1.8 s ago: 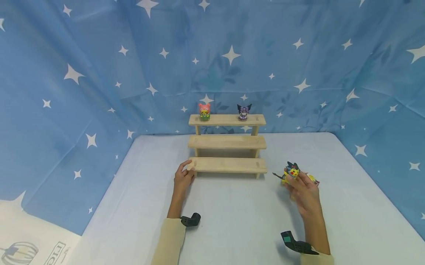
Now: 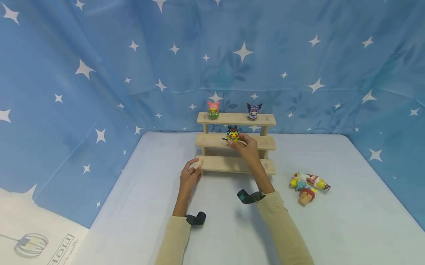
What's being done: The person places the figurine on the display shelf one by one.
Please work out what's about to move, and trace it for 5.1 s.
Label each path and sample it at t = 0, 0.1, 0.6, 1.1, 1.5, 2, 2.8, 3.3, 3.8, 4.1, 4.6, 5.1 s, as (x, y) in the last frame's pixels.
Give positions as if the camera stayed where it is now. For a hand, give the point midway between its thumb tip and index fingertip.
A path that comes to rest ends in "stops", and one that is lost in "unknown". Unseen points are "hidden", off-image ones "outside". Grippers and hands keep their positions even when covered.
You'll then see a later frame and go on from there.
Pikachu figurine with dark hood: (233, 135) (231, 134) (222, 133) (216, 133) stops
right hand: (234, 138) (233, 137) (224, 136) (218, 135) (218, 136) (217, 136) (217, 136) (217, 136) (218, 136) (218, 136) (220, 138) (235, 144)

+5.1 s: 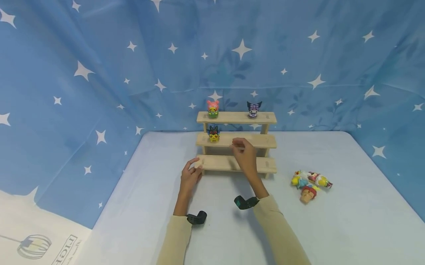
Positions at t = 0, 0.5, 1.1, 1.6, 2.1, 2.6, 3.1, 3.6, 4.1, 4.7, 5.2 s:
alien figurine in red costume: (308, 193) (308, 193) (308, 193) (308, 193) (309, 192) (313, 193) (315, 192) (318, 186) (317, 181) (303, 173) (292, 164)
right hand: (235, 143) (251, 166) (284, 183) (322, 189) (320, 192) (318, 193) (320, 192) (324, 188) (323, 182) (305, 171) (294, 162)

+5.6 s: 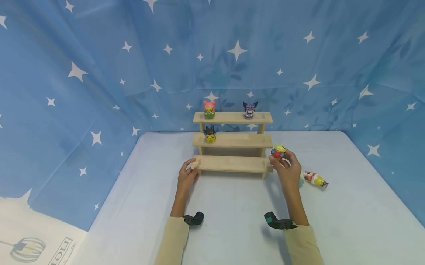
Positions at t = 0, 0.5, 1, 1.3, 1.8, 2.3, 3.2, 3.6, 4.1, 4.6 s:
alien figurine in red costume: (278, 154) (264, 139) (256, 135) (252, 136) stops
right hand: (279, 153) (266, 139) (257, 137) (254, 137) (252, 136) (253, 136) (252, 137) (252, 137) (263, 146) (285, 160)

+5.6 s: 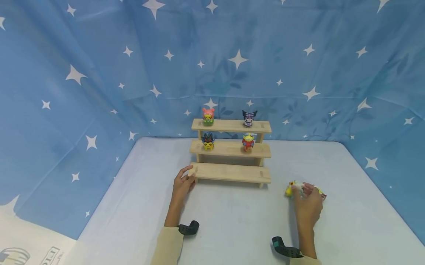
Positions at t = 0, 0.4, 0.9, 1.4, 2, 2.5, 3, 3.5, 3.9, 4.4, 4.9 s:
Pikachu figurine with white hood: (294, 189) (295, 189) (295, 189) (295, 189) (293, 186) (291, 178) (278, 173) (261, 169) (249, 168) (229, 167) (214, 167)
right hand: (305, 187) (301, 188) (301, 188) (302, 189) (301, 185) (296, 177) (279, 172) (264, 169) (250, 168) (231, 169) (217, 168)

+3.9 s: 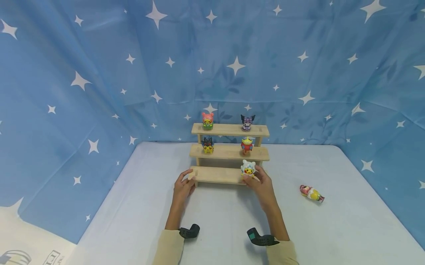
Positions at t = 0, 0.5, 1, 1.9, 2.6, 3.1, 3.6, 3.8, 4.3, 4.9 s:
Pikachu figurine with white hood: (248, 170) (228, 169) (213, 169) (207, 169) stops
right hand: (249, 170) (230, 172) (217, 171) (210, 171) stops

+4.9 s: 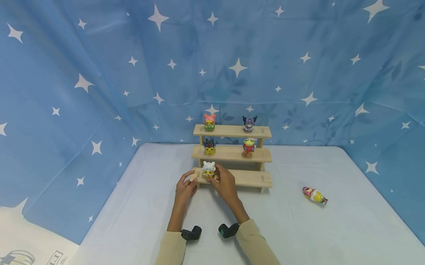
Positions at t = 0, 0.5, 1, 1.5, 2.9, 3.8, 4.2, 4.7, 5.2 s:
pink bear figurine in yellow outfit: (315, 196) (315, 196) (315, 196) (315, 196) (313, 194) (313, 195) (313, 195) (306, 189) (296, 184)
right hand: (213, 172) (214, 173) (217, 175) (232, 175) (324, 198) (323, 195) (322, 196) (314, 189) (302, 184)

